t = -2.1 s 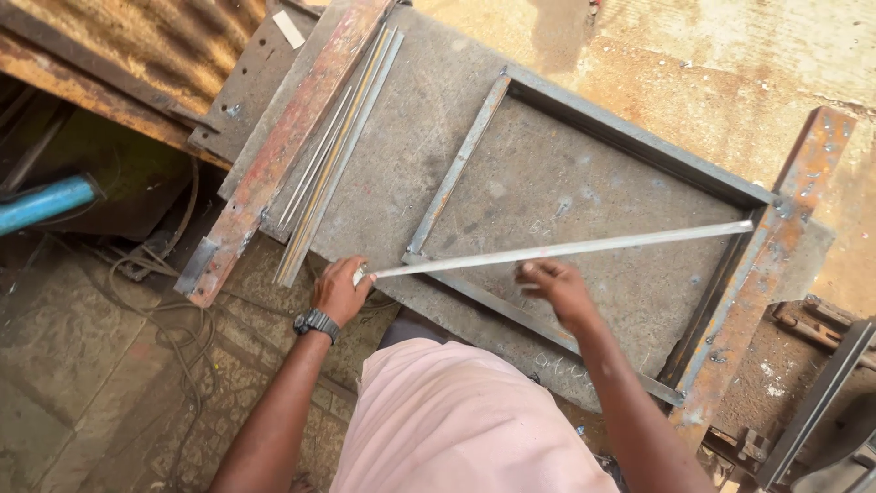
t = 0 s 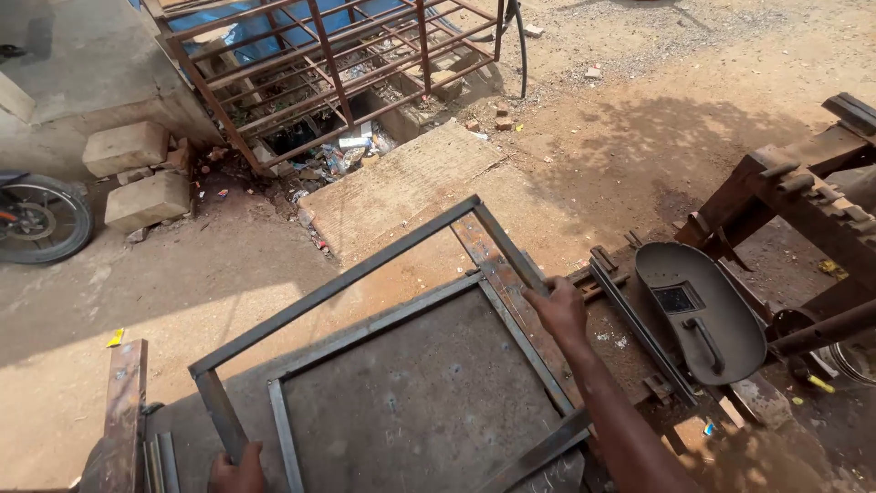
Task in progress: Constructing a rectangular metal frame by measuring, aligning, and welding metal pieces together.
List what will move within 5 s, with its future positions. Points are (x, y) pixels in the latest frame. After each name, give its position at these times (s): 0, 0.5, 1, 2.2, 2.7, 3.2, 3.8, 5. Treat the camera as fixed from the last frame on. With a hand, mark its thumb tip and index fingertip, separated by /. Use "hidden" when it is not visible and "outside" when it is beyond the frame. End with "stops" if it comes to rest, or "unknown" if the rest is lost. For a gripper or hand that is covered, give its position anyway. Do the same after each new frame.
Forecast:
rectangular steel frame: (390, 377) (403, 309) (392, 311) (399, 407) stops
white tape measure: hidden outside outside hidden hidden hidden outside (738, 492)
left hand: (256, 446)/(241, 461) (251, 443)/(256, 448) (264, 460)/(267, 466) (277, 436)/(256, 441) (280, 435)/(258, 434) (288, 442)/(267, 437) outside (285, 384)/(292, 387)
right hand: (523, 293)/(543, 290) (534, 243)/(574, 256) (537, 277)/(574, 275) (521, 337)/(528, 320) (514, 344)/(522, 325) (518, 354)/(528, 329) (506, 419)/(523, 384) outside/(733, 479)

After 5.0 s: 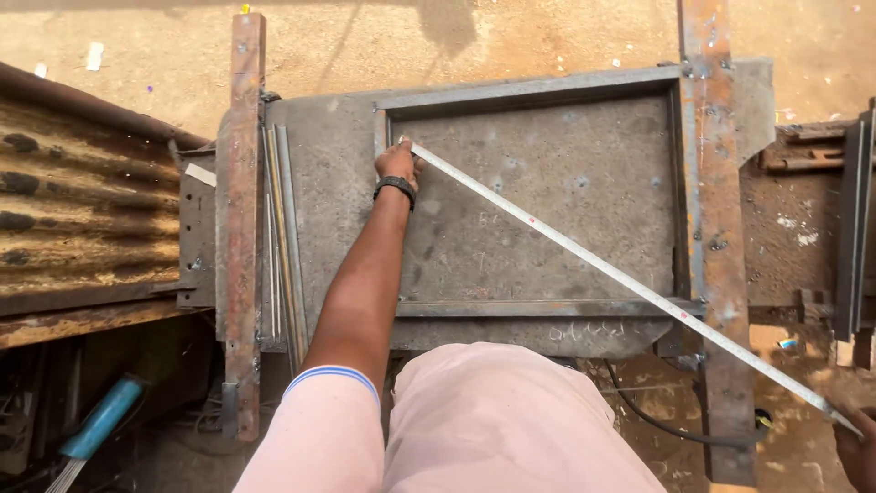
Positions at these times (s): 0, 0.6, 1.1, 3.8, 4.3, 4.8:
white tape measure: (854, 426) (795, 403) (806, 387) (741, 261) stops
black and blue welding electrode holder: hidden hidden hidden (729, 378) outside (639, 410)
left hand: (405, 137)/(411, 143) (420, 140)/(423, 144) (424, 143)/(426, 148) unknown
right hand: (829, 417)/(830, 403) (758, 393)/(775, 386) (772, 384)/(779, 375) (729, 377)/(721, 374) (812, 482)/(834, 476) (660, 426)/(627, 388)

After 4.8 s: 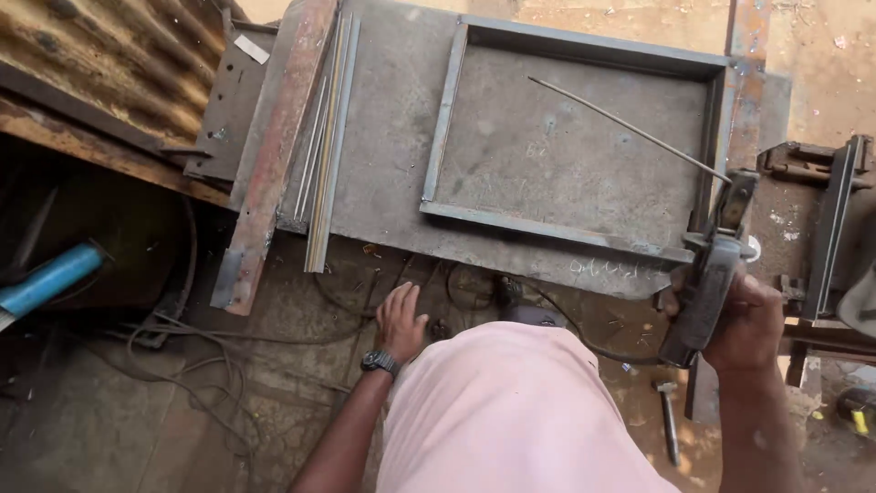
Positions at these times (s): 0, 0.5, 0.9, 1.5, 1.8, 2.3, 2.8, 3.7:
black and blue welding electrode holder: (712, 274) (627, 220) (606, 222) (602, 214) (612, 203) (603, 198) (580, 189) (679, 104)
left hand: (424, 317)/(415, 286) (411, 382)/(382, 366) (422, 388)/(396, 380) (425, 386)/(399, 379) (426, 382)/(398, 376) (468, 320)/(451, 311) (437, 220)/(423, 212) (443, 54)/(435, 98)
right hand: (736, 280)/(698, 261) (620, 238)/(618, 222) (599, 243)/(598, 225) (601, 215)/(588, 218) (610, 187)/(584, 204) (604, 220)/(594, 197) (578, 230)/(579, 182) (645, 136)/(676, 117)

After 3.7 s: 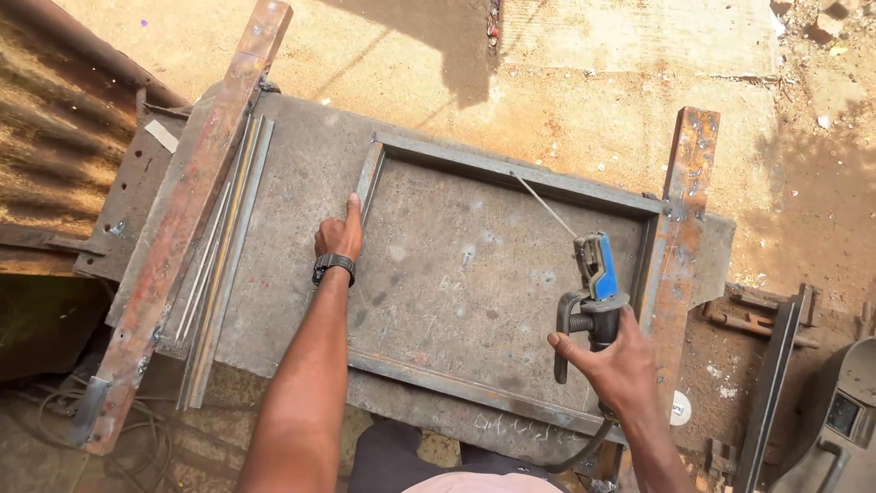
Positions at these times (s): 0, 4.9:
black and blue welding electrode holder: (598, 308) (546, 363)
right hand: (553, 345)/(597, 315) (550, 356)/(530, 342)

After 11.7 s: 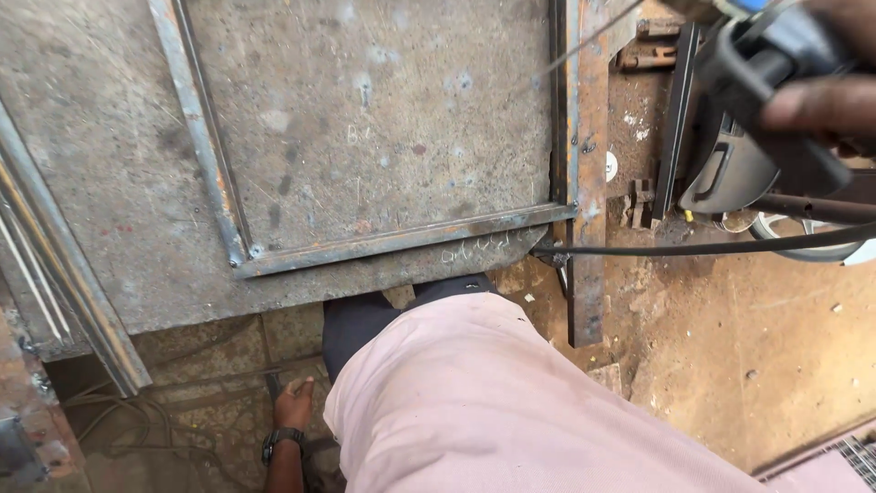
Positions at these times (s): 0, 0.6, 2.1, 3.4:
black and blue welding electrode holder: (773, 68) (653, 144) (633, 142) (735, 347)
left hand: (312, 378)/(296, 381) (327, 386)/(321, 387) (337, 388)/(334, 390) (313, 336)/(299, 312)
right hand: (749, 168)/(759, 85) (674, 228)/(684, 130) (652, 218)/(656, 124) (762, 337)/(737, 324)

